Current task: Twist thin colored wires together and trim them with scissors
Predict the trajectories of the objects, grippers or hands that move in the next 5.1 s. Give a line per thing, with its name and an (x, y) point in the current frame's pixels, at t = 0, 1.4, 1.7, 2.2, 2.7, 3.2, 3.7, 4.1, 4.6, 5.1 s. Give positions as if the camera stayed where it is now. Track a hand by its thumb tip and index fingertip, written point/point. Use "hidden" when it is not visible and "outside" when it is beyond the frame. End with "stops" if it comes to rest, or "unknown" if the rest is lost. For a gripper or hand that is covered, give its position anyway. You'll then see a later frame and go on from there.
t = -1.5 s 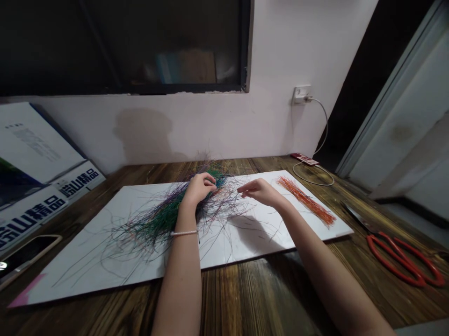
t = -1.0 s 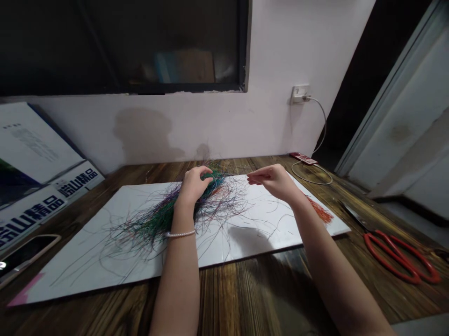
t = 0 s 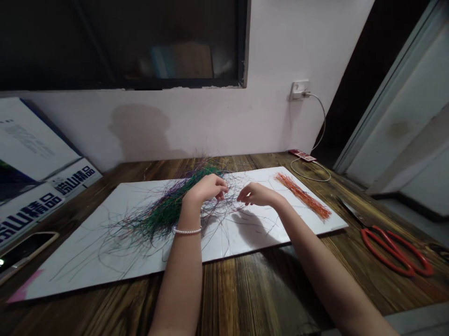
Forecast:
small bunch of thin purple wires: (234, 200) (250, 166) (257, 159) (262, 155) (291, 150) (292, 150) (294, 148) (301, 146) (323, 147) (333, 151)
left hand: (228, 191)/(227, 196) (249, 171)/(254, 174) (247, 168)/(255, 173) (251, 171)/(256, 178) unknown
right hand: (246, 201)/(237, 204) (254, 162)/(252, 156) (268, 150)/(266, 148) (279, 144)/(278, 145) (300, 137)/(302, 135) (303, 136)/(304, 134) (320, 131)/(321, 128) (348, 129)/(352, 125) (359, 129)/(362, 126) (360, 132)/(366, 128)

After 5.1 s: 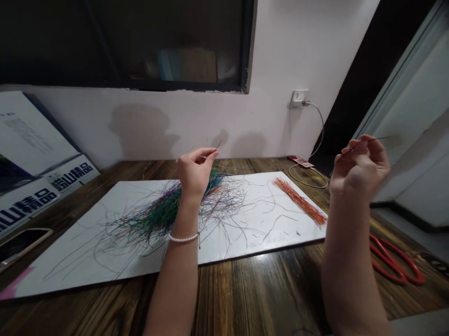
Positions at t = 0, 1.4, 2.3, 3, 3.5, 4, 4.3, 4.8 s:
small bunch of thin purple wires: (331, 159) (291, 177) (295, 177) (288, 171) (274, 178) (245, 185) stops
left hand: (219, 153)/(218, 152) (225, 207)/(226, 205) (228, 204)/(225, 203) (225, 194)/(229, 195) (235, 171)/(235, 172) (241, 168)/(240, 169) (241, 171)/(242, 172) (241, 171)/(240, 173)
right hand: (357, 142)/(362, 138) (303, 147)/(310, 144) (307, 144)/(315, 142) (297, 147)/(302, 143) (278, 152)/(281, 143) (241, 171)/(244, 170) stops

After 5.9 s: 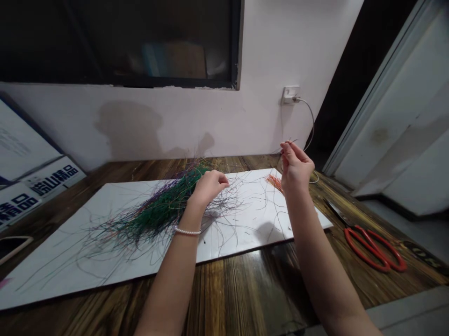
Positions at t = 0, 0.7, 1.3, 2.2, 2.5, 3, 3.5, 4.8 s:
small bunch of thin purple wires: (276, 170) (303, 158) (308, 157) (291, 162) (298, 158) (282, 172) (277, 187) (236, 207)
left hand: (227, 186)/(228, 188) (230, 200)/(226, 199) (229, 182)/(230, 184) (222, 157)/(221, 157) (206, 148)/(205, 147) (201, 147)/(200, 147) stops
right hand: (284, 143)/(289, 142) (320, 135)/(323, 133) (334, 134)/(337, 133) (305, 138)/(311, 135) (309, 140)/(326, 123) (291, 142)/(293, 141) (259, 174)/(260, 172) (217, 200)/(213, 203)

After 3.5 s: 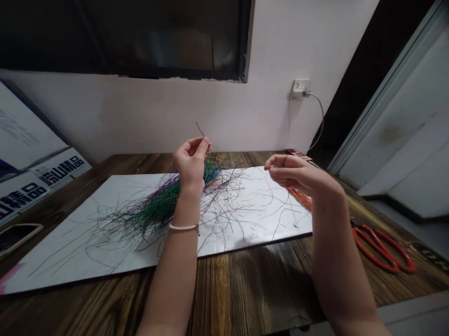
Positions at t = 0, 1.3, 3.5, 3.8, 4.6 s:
small bunch of thin purple wires: (288, 182) (243, 201) hidden hidden (379, 178)
left hand: (207, 139)/(206, 139) (208, 141)/(207, 141) (199, 265)/(222, 247) (197, 260)/(212, 254) (192, 241)/(212, 233)
right hand: (270, 168)/(270, 167) (225, 194)/(220, 197) unknown

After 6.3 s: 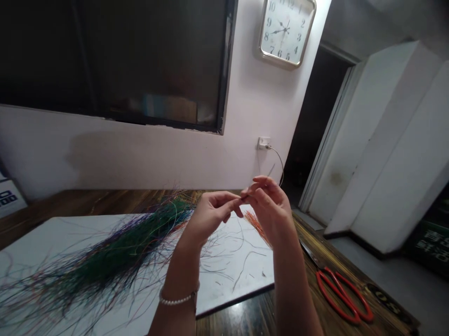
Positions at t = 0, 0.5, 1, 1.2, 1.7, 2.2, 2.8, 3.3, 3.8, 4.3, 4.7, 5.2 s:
small bunch of thin purple wires: (242, 201) (246, 197) (243, 228) (246, 231) (237, 232) (235, 230) (238, 236) (234, 240) (234, 234) (228, 242) (232, 241) (227, 244)
left hand: (247, 202)/(247, 209) (251, 198)/(253, 202) (237, 194)/(244, 192) (237, 202)/(244, 187) (244, 199)/(245, 191) (242, 192)/(246, 193) (260, 208)/(263, 207) (254, 206)/(256, 209) (249, 202)/(253, 202) (246, 197)/(249, 192) stops
right hand: (259, 189)/(257, 182) (250, 191)/(250, 189) (240, 208)/(237, 212) (241, 215)/(237, 223) (236, 208)/(231, 213) (237, 206)/(235, 211) (263, 193)/(265, 186) (263, 193)/(260, 180) (265, 194)/(248, 175) (252, 199)/(248, 174) (247, 202)/(247, 172) (247, 198)/(246, 178)

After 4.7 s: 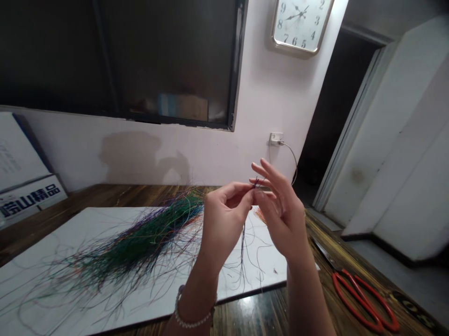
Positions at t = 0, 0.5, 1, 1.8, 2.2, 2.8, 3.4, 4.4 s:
left hand: (259, 192)/(261, 185) (258, 192)/(260, 187) (264, 199)/(264, 203) (266, 211)/(263, 211) (271, 207)/(264, 207) (266, 200)/(262, 196) (269, 196)/(267, 195) (273, 196)/(267, 193)
right hand: (259, 196)/(258, 166) (259, 192)/(257, 172) (265, 192)/(262, 190) (264, 193)/(267, 194) (265, 190)/(268, 189) (262, 191)/(259, 189) (266, 190)/(265, 192) (269, 190)/(264, 190)

